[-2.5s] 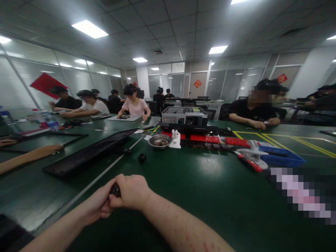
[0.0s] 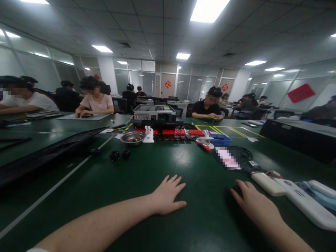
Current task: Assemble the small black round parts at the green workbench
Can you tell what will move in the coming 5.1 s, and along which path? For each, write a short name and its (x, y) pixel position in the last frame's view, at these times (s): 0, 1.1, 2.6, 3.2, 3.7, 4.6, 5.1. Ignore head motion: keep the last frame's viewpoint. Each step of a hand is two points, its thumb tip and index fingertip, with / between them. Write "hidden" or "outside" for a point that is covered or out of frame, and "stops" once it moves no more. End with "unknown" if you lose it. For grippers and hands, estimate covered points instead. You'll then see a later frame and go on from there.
small black round part: (237, 189) (175, 155) (172, 153) (170, 153) (172, 156) (168, 157) (169, 156)
left hand: (187, 205)/(188, 184) (179, 155)/(175, 151) unknown
right hand: (234, 189)/(235, 184) (178, 149)/(174, 155) (172, 149)/(172, 150) (170, 154)/(169, 150) (175, 150)/(175, 158) (172, 155)/(173, 163) (171, 157)/(172, 160)

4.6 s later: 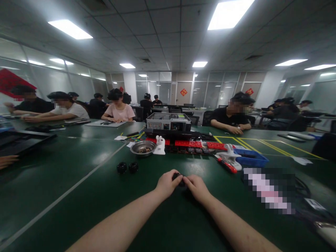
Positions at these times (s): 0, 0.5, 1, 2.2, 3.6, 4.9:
right hand: (184, 176)/(185, 187) (183, 179)/(184, 182) (183, 177)/(185, 186) (181, 180)/(183, 179) (185, 175)/(185, 185) (182, 181)/(181, 170)

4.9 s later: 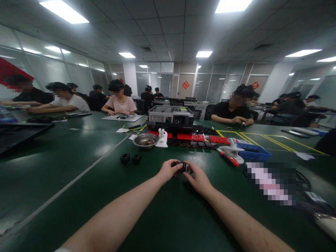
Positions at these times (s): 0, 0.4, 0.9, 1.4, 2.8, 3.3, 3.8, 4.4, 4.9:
left hand: (182, 164)/(181, 163) (185, 169)/(183, 165) (183, 165)/(182, 165) (184, 168)/(183, 165) (186, 171)/(184, 165) (185, 168)/(183, 164) (185, 167)/(183, 164) (188, 173)/(185, 165) (186, 172)/(184, 163)
right hand: (185, 173)/(184, 162) (188, 168)/(188, 174) (187, 168)/(185, 168) (186, 170)/(187, 172) (188, 167)/(188, 174) (190, 165)/(187, 170) (187, 169)/(187, 171) (189, 166)/(189, 176) (192, 164)/(188, 173)

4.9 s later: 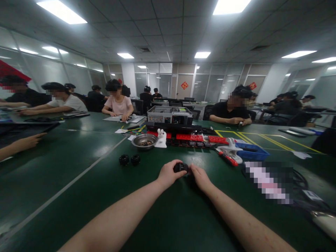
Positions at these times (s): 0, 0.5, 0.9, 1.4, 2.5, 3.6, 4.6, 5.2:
left hand: (185, 172)/(183, 164) (183, 168)/(181, 165) (186, 173)/(183, 165) (184, 168)/(182, 166) (186, 173)/(183, 165) (183, 166)/(182, 163) (184, 168)/(182, 164) (182, 165)/(181, 164)
right hand: (191, 164)/(188, 173) (185, 172)/(184, 167) (189, 166)/(188, 176) (187, 169)/(184, 169) (189, 166)/(188, 176) (186, 170)/(183, 167) (188, 166)/(185, 172) (185, 171)/(184, 165)

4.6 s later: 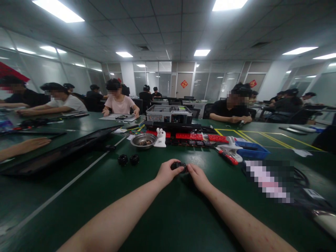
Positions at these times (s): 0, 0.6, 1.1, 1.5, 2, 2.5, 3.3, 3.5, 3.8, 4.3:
right hand: (187, 165)/(185, 171) (184, 171)/(183, 165) (185, 169)/(186, 173) (190, 163)/(188, 173) (184, 171)/(184, 166) (187, 166)/(187, 175) (186, 167)/(186, 173) (184, 170)/(183, 167) (188, 165)/(187, 174) (185, 169)/(183, 168)

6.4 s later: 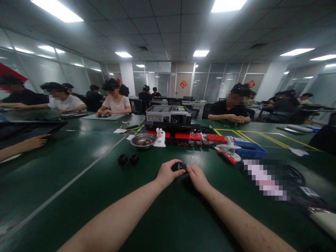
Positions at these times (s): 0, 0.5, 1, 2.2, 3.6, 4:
right hand: (187, 165)/(186, 174) (188, 164)/(185, 170) (184, 168)/(184, 169) (187, 165)/(187, 175) (187, 164)/(186, 174) (187, 165)/(185, 164)

